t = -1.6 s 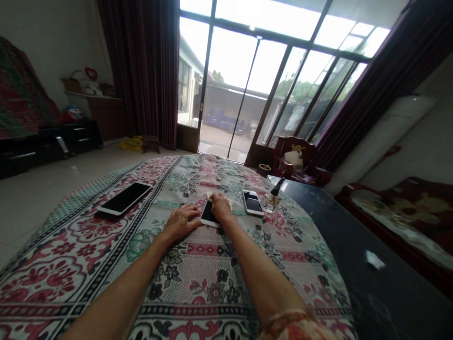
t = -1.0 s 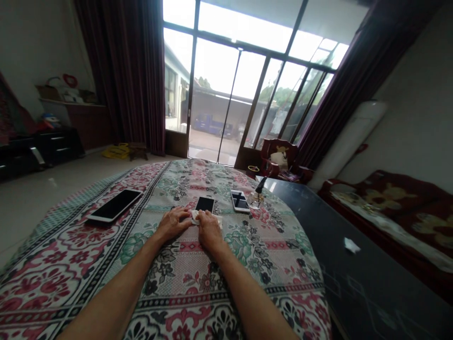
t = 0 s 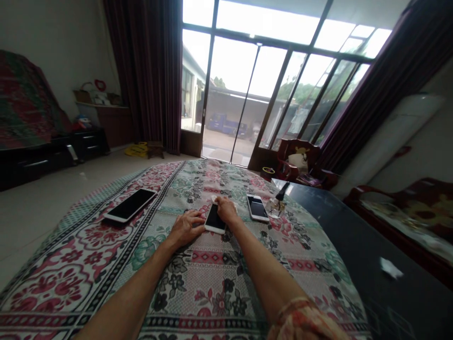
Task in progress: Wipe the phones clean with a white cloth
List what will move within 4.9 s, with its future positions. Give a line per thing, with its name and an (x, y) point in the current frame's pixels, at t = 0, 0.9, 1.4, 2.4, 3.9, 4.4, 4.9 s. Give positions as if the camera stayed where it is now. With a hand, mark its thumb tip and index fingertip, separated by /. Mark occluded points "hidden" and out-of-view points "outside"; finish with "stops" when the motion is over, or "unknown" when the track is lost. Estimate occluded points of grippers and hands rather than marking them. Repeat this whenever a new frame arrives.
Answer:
small white cloth: (215, 200) (209, 222) (211, 216) (214, 202) (214, 199) (211, 213) (212, 206)
right hand: (220, 204)/(215, 202) (215, 226)/(209, 221) (217, 220)/(211, 217) (219, 207)/(214, 204) (218, 203)/(213, 201) (218, 219)/(210, 216) (218, 211)/(212, 210)

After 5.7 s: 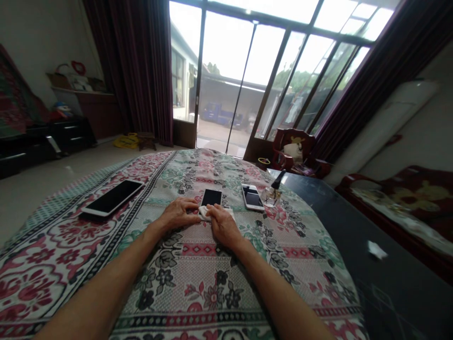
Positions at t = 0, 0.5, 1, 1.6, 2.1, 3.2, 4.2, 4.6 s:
small white cloth: (204, 212) (204, 206) (208, 192) (204, 209) (205, 197) (214, 190) (195, 203) (206, 196)
left hand: (200, 219)/(201, 211) (198, 219)/(201, 209) (198, 219)/(199, 210) (197, 219)/(199, 210) (197, 217)/(199, 210) (197, 213)/(201, 193) (194, 211)/(194, 197) (193, 211)/(194, 196)
right hand: (213, 216)/(204, 214) (213, 210)/(204, 210) (214, 194)/(208, 193) (214, 216)/(205, 216) (214, 199)/(206, 200) (219, 192)/(213, 191) (201, 205)/(193, 206) (212, 199)/(204, 198)

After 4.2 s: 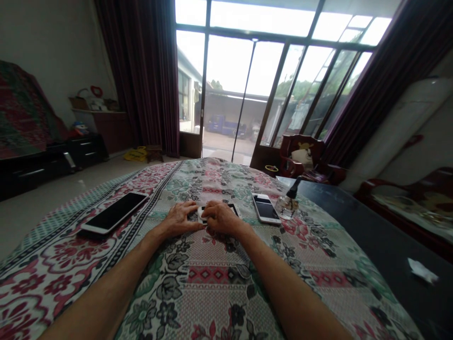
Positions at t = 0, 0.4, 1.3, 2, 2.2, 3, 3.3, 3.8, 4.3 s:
small white cloth: (202, 216) (214, 208) (202, 222) (214, 208) (217, 205) hidden hidden (212, 205) hidden
right hand: (209, 219)/(200, 221) (221, 211)/(212, 211) (208, 223)/(199, 227) (231, 206)/(227, 207) (220, 209)/(215, 211) (230, 206)/(225, 206) (232, 206)/(228, 207) (216, 210)/(211, 211) (232, 208)/(229, 209)

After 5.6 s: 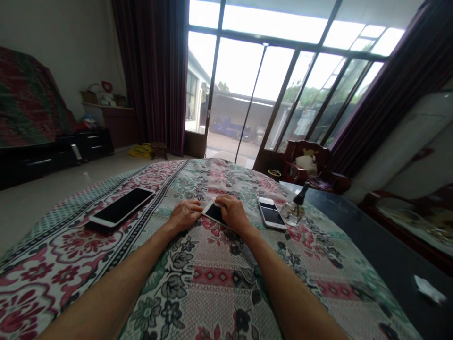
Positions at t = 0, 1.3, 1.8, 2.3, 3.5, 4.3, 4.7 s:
small white cloth: hidden (227, 229) (206, 217) (227, 229) hidden (232, 214) hidden
right hand: (222, 207)/(212, 205) (241, 234)/(225, 237) (219, 222)/(207, 227) (243, 234)/(228, 237) (250, 221)/(237, 221) (240, 223)/(227, 221) (234, 217)/(224, 214)

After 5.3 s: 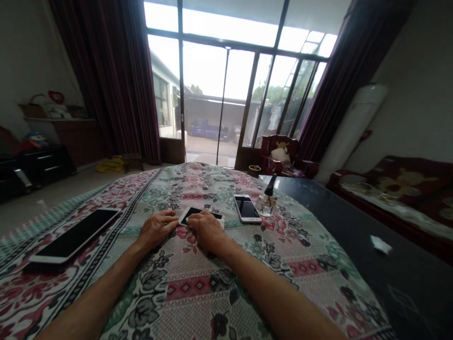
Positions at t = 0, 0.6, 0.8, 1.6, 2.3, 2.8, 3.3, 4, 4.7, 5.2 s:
white smartphone: (198, 216) (197, 219) (195, 217) (199, 220) (205, 228) (204, 233) (207, 232) (199, 229) (201, 223) (202, 222)
small white cloth: hidden hidden hidden (211, 210) (211, 213) (204, 215) (211, 213) (200, 216) (200, 218) (199, 227)
left hand: (178, 221)/(181, 220) (178, 221)/(181, 219) (177, 221)/(180, 220) (178, 221)/(178, 220) (180, 226)/(192, 225) (179, 231)/(192, 232) (197, 241)/(198, 225) (199, 244)/(197, 222) (184, 225)/(192, 213) (189, 231)/(200, 221)
right hand: (193, 230)/(187, 230) (199, 221)/(192, 219) (195, 228)/(187, 229) (220, 214)/(209, 210) (220, 220)/(210, 223) (213, 222)/(202, 224) (220, 220)/(210, 221) (209, 225)/(200, 227) (211, 224)/(199, 226) (212, 226)/(201, 232)

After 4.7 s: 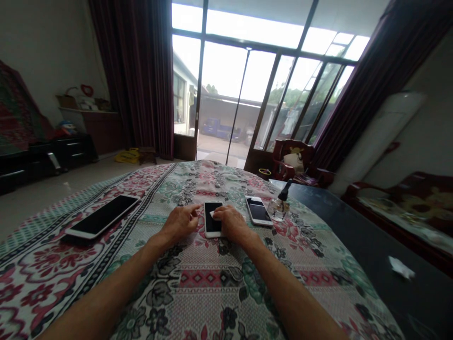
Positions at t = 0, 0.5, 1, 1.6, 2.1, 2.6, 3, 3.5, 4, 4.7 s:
white smartphone: (214, 219) (214, 219) (218, 218) (208, 212) (202, 200) (203, 201) (198, 199) (200, 201) stops
small white cloth: (213, 214) (212, 222) (234, 206) (226, 195) (216, 192) (216, 194) (211, 194) (213, 195) stops
left hand: (198, 219)/(205, 209) (202, 225)/(212, 218) (207, 242)/(234, 223) (207, 227)/(217, 207) (203, 212)/(212, 198) (203, 212)/(213, 199) (202, 210)/(212, 198) (202, 211)/(212, 199) (205, 215)/(215, 204) (206, 213)/(214, 201)
right hand: (223, 221)/(212, 222) (225, 224)/(213, 227) (241, 210)/(232, 209) (236, 201)/(225, 197) (227, 203)/(213, 195) (228, 204)/(213, 197) (225, 206)/(207, 199) (225, 207)/(209, 199) (227, 206)/(212, 199) (226, 205)/(213, 196)

